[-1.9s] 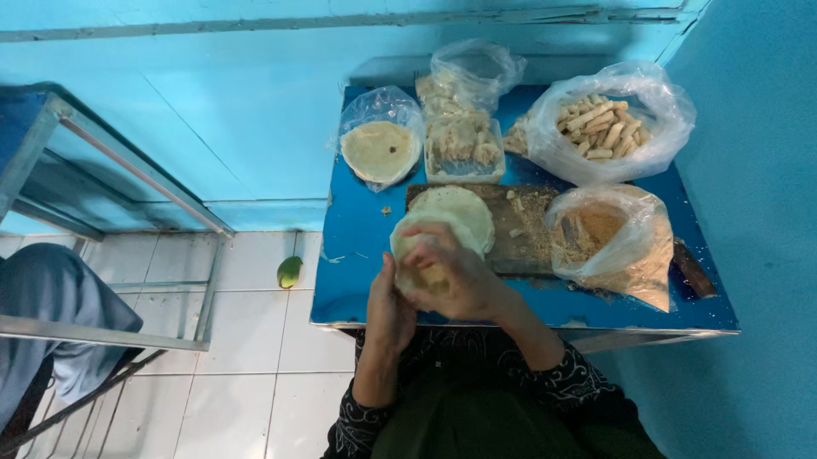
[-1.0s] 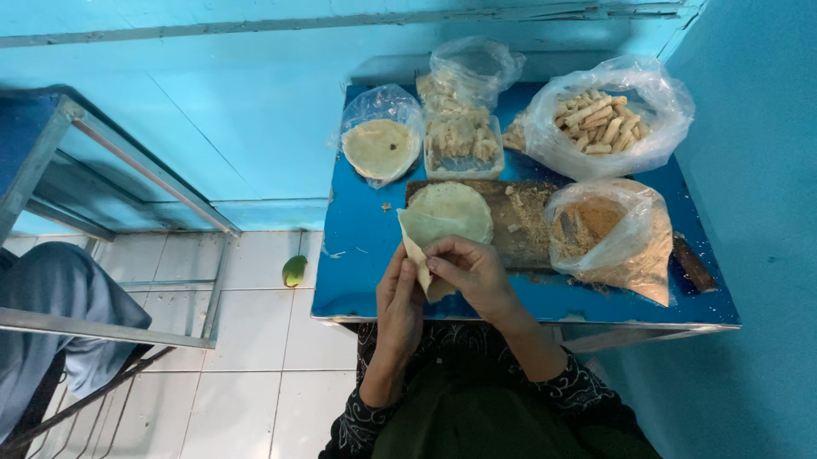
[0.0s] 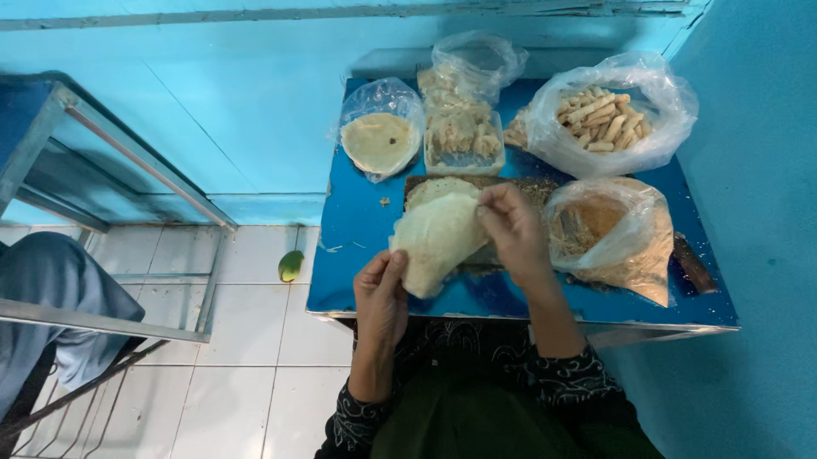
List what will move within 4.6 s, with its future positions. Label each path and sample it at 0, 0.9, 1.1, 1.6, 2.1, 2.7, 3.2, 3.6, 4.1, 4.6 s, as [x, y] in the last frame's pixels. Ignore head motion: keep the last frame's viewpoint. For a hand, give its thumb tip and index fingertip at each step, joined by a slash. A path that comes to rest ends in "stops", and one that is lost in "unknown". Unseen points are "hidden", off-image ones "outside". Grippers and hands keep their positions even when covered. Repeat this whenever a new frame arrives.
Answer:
thin round pastry wrapper: [437, 240] [433, 241] [432, 239] [431, 240] [428, 241] [430, 260] [432, 252] [429, 275] [435, 268] [422, 260]
thin round pastry wrapper: hidden hidden hidden hidden hidden hidden hidden [439, 270] [451, 257] [447, 253]
left hand: [397, 255]/[410, 252] [439, 274]/[437, 258] [439, 273]/[437, 259] [436, 266]/[434, 261] [437, 270]/[432, 257] [423, 274]/[425, 267] [435, 277]/[431, 256] [407, 258]/[414, 253] [409, 258]/[417, 259] [396, 237]/[406, 227]
right hand: [477, 207]/[478, 199] [454, 271]/[449, 262] [451, 267]/[442, 262] [449, 263]/[442, 260] [445, 266]/[439, 262] [453, 259]/[440, 257] [441, 270]/[448, 258] [460, 251]/[472, 225] [451, 243]/[453, 224] [452, 240]/[447, 228]

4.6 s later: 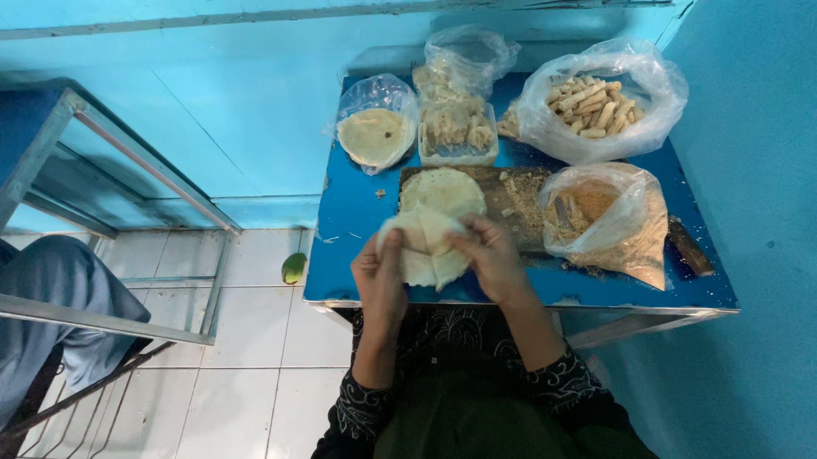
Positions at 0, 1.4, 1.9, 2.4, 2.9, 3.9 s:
thin round pastry wrapper: [419, 251] [342, 254] [373, 242] [426, 211] [445, 202] [439, 205]
thin round pastry wrapper: [446, 247] [445, 199] [443, 201] hidden hidden hidden
left hand: [394, 231]/[404, 222] [315, 253]/[323, 235] [341, 226]/[363, 211] [388, 212]/[396, 207] [417, 214]/[426, 210] [352, 125]/[327, 130]
right hand: [450, 234]/[446, 223] [461, 191]/[460, 167] [448, 191]/[449, 152] [448, 196]/[443, 185] [481, 211]/[474, 210] [468, 242]/[463, 235]

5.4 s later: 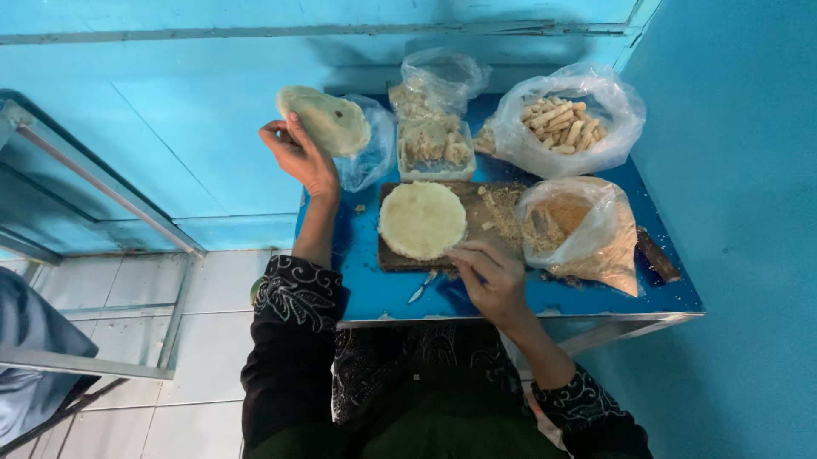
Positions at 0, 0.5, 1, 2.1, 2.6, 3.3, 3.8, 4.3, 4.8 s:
stack of round pastry wrappers: [325, 121] [356, 120] [407, 135] [409, 150] [384, 172] [383, 183] [391, 189] [376, 196] [300, 106]
thin bunch of pastry wrappers: hidden hidden hidden hidden hidden hidden hidden [428, 185] [464, 150]
left hand: [288, 112]/[288, 123] [309, 100]/[306, 111] [355, 137]/[357, 132] [368, 171]/[346, 160] [387, 204]/[384, 186] [389, 208]/[383, 199] [375, 205]/[379, 203] [336, 191]/[342, 202] [250, 107]/[256, 101]
right hand: [458, 257]/[452, 251] [418, 198]/[416, 166] [422, 174]/[427, 167] [436, 162]/[444, 150] [409, 197]/[403, 174] [411, 198]/[411, 193] [411, 199]/[412, 193] [437, 171]/[431, 157] [493, 135]/[489, 120]

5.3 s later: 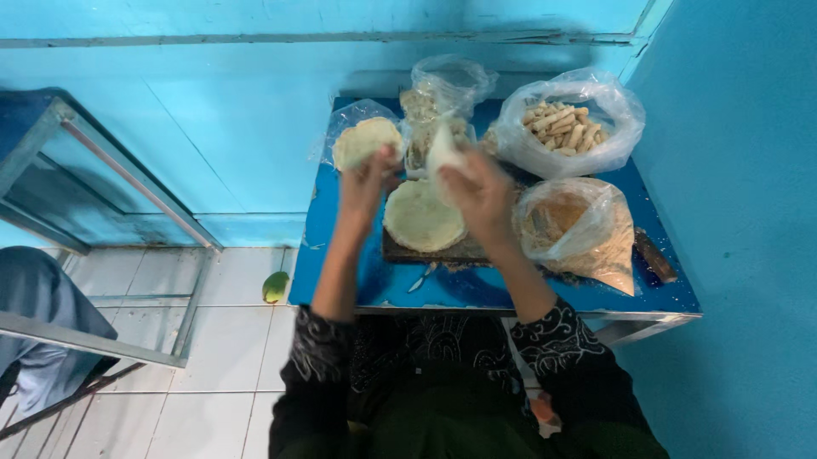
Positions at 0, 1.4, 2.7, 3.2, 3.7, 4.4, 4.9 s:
thin bunch of pastry wrappers: [446, 156] [432, 221] [411, 215] [409, 216] [411, 199] [400, 206] [378, 204]
left hand: [384, 146]/[392, 145] [412, 225]/[416, 214] [400, 219]/[400, 215] [401, 222]/[400, 219] [409, 225]/[409, 225] [382, 205]/[387, 200] [350, 213]/[356, 199]
right hand: [445, 175]/[452, 150] [429, 191]/[429, 163] [416, 220]/[415, 217] [417, 222]/[419, 220] [420, 215]/[427, 199] [440, 179]/[437, 171] [446, 172]/[435, 162]

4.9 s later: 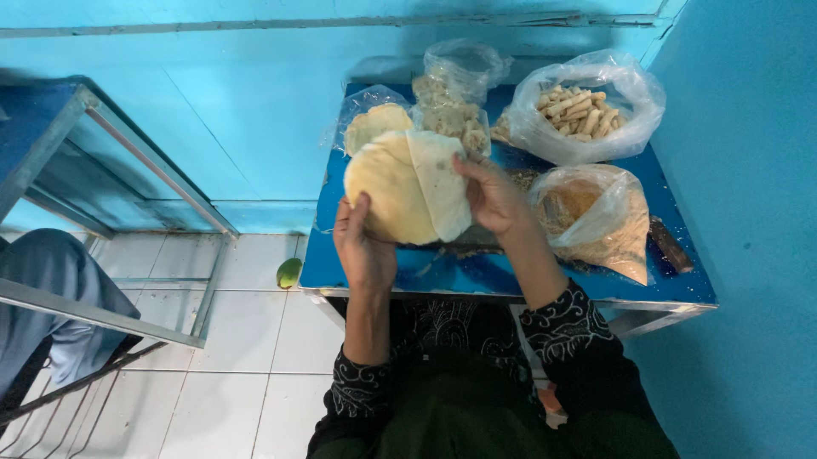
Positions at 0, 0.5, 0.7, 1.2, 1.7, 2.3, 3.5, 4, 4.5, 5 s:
round pastry wrapper with dark spot: [440, 182] [498, 146] [433, 190] [432, 199] [435, 183] stops
thin round pastry wrapper: hidden hidden hidden hidden hidden hidden hidden hidden [438, 207] [500, 158]
thin bunch of pastry wrappers: [389, 191] [296, 213] [320, 212] [332, 216] [378, 199] [413, 211] [418, 204] [422, 203] [410, 209] [318, 221]
left hand: [361, 199]/[367, 186] [263, 226]/[262, 205] [281, 221]/[282, 202] [296, 221]/[300, 208] [354, 204]/[365, 192] [408, 215]/[391, 203] [384, 215]/[384, 209] [420, 213]/[390, 188] [388, 202]/[388, 200] [292, 217]/[291, 213]
right hand: [458, 159]/[447, 149] [504, 124]/[505, 115] [441, 195]/[438, 191] [442, 223]/[443, 218] [414, 227]/[412, 201] [416, 214]/[411, 207] [447, 187]/[434, 189] [427, 212]/[428, 197] [431, 186]/[423, 175] [509, 128]/[504, 119]

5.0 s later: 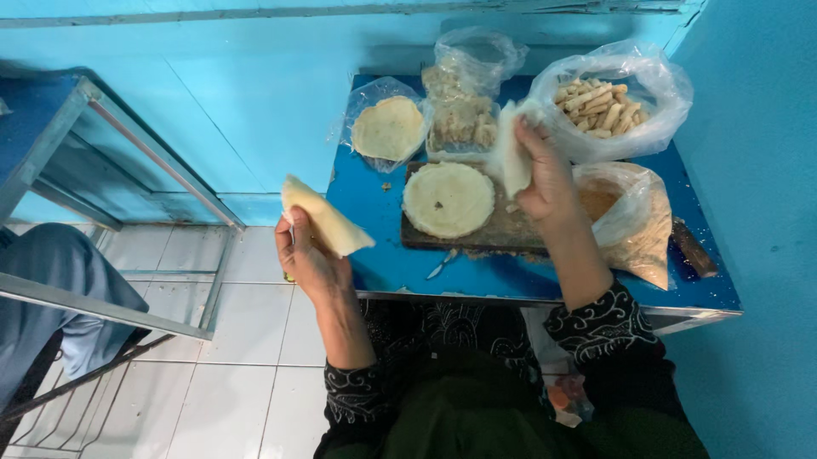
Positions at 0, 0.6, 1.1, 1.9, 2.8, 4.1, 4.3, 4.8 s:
thin round pastry wrapper: [513, 153] [440, 195] [449, 201] [453, 199] [445, 157] [442, 200] [456, 216] [456, 216]
thin bunch of pastry wrappers: [325, 218] [358, 232] [351, 235] [378, 242] [356, 248] [378, 217] [412, 205] [430, 202]
left hand: [299, 213]/[298, 210] [336, 216]/[325, 203] [329, 220]/[320, 209] [354, 222]/[361, 209] [416, 173]/[418, 160] [379, 216]/[371, 207] [406, 205]/[397, 192] [408, 206]/[394, 194]
right hand: [523, 121]/[517, 112] [454, 215]/[453, 208] [470, 235]/[455, 224] [470, 167]/[468, 162] [474, 156]/[470, 147] [467, 214]/[466, 201] [441, 207]/[431, 179] [435, 200]/[438, 167]

